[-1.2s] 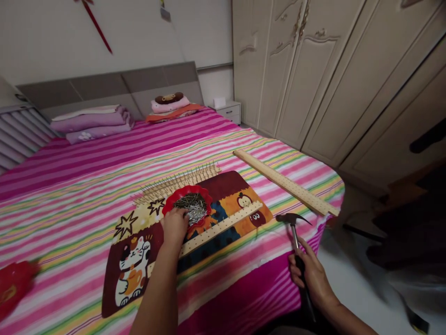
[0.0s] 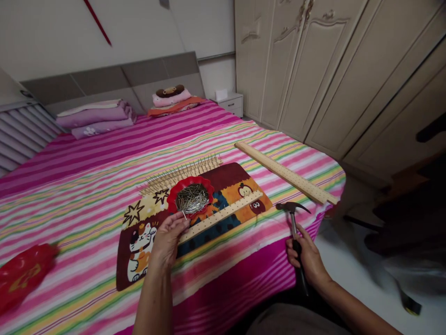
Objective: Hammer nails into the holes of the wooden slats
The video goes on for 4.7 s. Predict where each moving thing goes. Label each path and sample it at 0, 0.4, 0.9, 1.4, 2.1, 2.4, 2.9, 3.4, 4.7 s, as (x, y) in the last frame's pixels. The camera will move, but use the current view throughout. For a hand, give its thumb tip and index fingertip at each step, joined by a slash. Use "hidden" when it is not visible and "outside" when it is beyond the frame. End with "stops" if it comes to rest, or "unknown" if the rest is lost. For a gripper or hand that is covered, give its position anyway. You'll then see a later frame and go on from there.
claw hammer with black grip: (295, 238) (295, 238) (296, 238) (285, 237) (221, 234) (264, 262) (276, 259) (275, 258) (239, 243)
steel nail: (185, 216) (195, 219) (196, 221) (199, 221) (198, 223) hidden hidden hidden hidden
steel nail: hidden hidden hidden hidden hidden hidden hidden (185, 214) (192, 225)
left hand: (189, 221)/(183, 215) (195, 219)/(192, 219) (195, 221)/(193, 222) (196, 224)/(196, 224) (197, 224)/(198, 225) (185, 221)/(186, 218) (190, 208)/(192, 209) (185, 214)/(183, 213) (191, 228)/(192, 229)
right hand: (292, 233)/(293, 221) (292, 233)/(293, 221) (292, 233)/(292, 220) (283, 237)/(280, 220) (225, 238)/(209, 221) (268, 267)/(252, 252) (277, 258)/(265, 247) (276, 258)/(266, 246) (241, 247)/(230, 231)

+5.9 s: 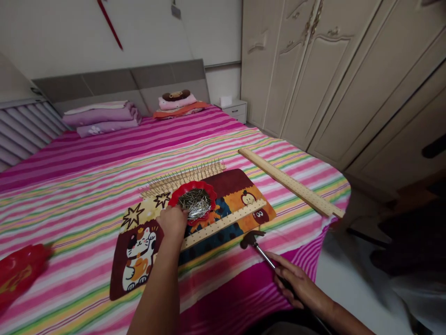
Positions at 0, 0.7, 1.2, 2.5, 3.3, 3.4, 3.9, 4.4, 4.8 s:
claw hammer with black grip: (274, 267) (274, 268) (275, 270) (254, 266) (272, 265) stops
steel nail: hidden (182, 216) (185, 237) hidden hidden hidden hidden hidden hidden
steel nail: hidden hidden hidden hidden hidden (182, 211) (173, 233) (170, 247) (174, 243)
left hand: (185, 209)/(182, 212) (182, 216)/(180, 215) (184, 237)/(183, 238) (183, 241)/(185, 238) (180, 211)/(180, 217) (181, 212)/(182, 217) (166, 238)/(162, 246) (166, 247)/(161, 255) (171, 237)/(167, 243)
right hand: (273, 267)/(265, 250) (272, 266)/(264, 249) (274, 269)/(265, 250) (254, 269)/(241, 251) (274, 266)/(265, 250) stops

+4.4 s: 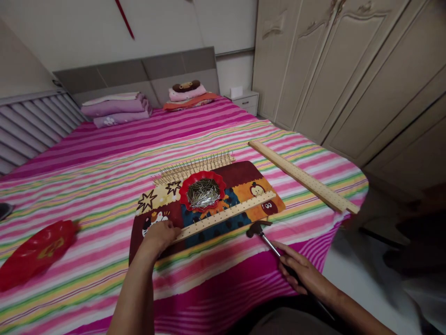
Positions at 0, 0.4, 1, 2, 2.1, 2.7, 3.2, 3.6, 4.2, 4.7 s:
claw hammer with black grip: (279, 256) (280, 256) (280, 259) (211, 234) (210, 233) (254, 254) (278, 254) (278, 254) (280, 256) (277, 259)
steel nail: (181, 230) (184, 227) (188, 223) hidden hidden hidden hidden hidden hidden hidden
steel nail: hidden hidden hidden hidden hidden hidden hidden (187, 199) (179, 231) (181, 230)
left hand: (177, 230)/(173, 236) (182, 222)/(178, 226) (186, 224)/(187, 223) (186, 227)/(189, 229) (187, 227)/(190, 229) (187, 230)/(187, 228) (188, 196)/(186, 200) (184, 197)/(183, 201) (177, 230)/(176, 231) (180, 231)/(180, 232)
right hand: (279, 255)/(270, 240) (280, 257)/(272, 240) (278, 257)/(270, 241) (211, 237)/(199, 224) (209, 235)/(197, 222) (255, 256)/(242, 239) (279, 252)/(267, 240) (278, 253)/(269, 240) (278, 254)/(270, 240) (275, 257)/(266, 241)

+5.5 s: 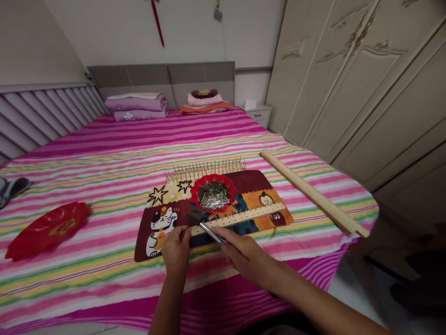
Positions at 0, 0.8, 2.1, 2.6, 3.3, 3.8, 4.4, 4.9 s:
claw hammer with black grip: (223, 243) (280, 268) (280, 270) (275, 273) (208, 243) (282, 270) (283, 269) (285, 272)
left hand: (188, 229)/(188, 230) (221, 198)/(224, 198) (179, 225)/(177, 222) (183, 228)/(182, 230) (182, 230)/(183, 234) (183, 217)/(182, 214) (198, 198)/(199, 201) (172, 226)/(175, 220)
right hand: (225, 245)/(209, 230) (282, 266)/(269, 251) (280, 268)/(270, 252) (275, 272)/(262, 253) (208, 242)/(192, 232) (284, 269)/(273, 252) stops

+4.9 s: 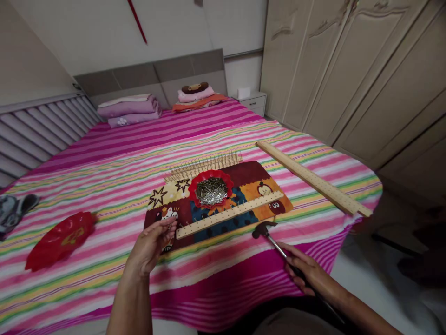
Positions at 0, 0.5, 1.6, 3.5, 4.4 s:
claw hammer with black grip: (286, 258) (286, 258) (217, 241) (305, 254) (307, 230)
left hand: (170, 225)/(174, 219) (175, 229)/(173, 228) (178, 229)/(178, 231) unknown
right hand: (285, 256)/(277, 242) (284, 256)/(276, 240) (216, 240)/(203, 229) (304, 253)/(295, 234) (307, 227)/(300, 221)

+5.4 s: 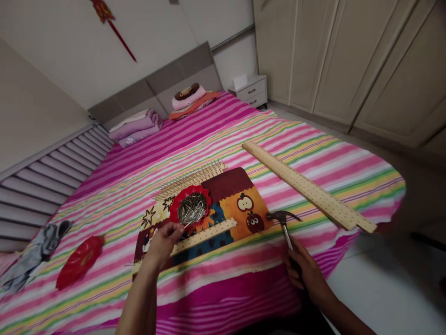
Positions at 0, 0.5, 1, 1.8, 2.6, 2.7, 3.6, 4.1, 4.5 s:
claw hammer with black grip: (290, 247) (289, 244) (289, 245) (286, 250) (275, 250) (283, 255) (286, 259) stops
steel nail: (187, 225) (205, 241) (227, 223) (231, 222) hidden hidden hidden hidden hidden
steel nail: hidden hidden hidden hidden hidden hidden (184, 214) (199, 251) (198, 247)
left hand: (186, 231)/(185, 234) (206, 248)/(206, 249) (228, 224)/(227, 224) (230, 223)/(233, 222) (226, 228)/(229, 224) (211, 227)/(215, 224) (182, 216)/(183, 219) (193, 258)/(192, 264) (195, 253)/(196, 252)
right hand: (286, 248)/(285, 235) (286, 248)/(283, 233) (287, 247)/(284, 233) (286, 250)/(282, 233) (271, 255)/(272, 233) (278, 256)/(280, 236) (282, 258)/(284, 240) stops

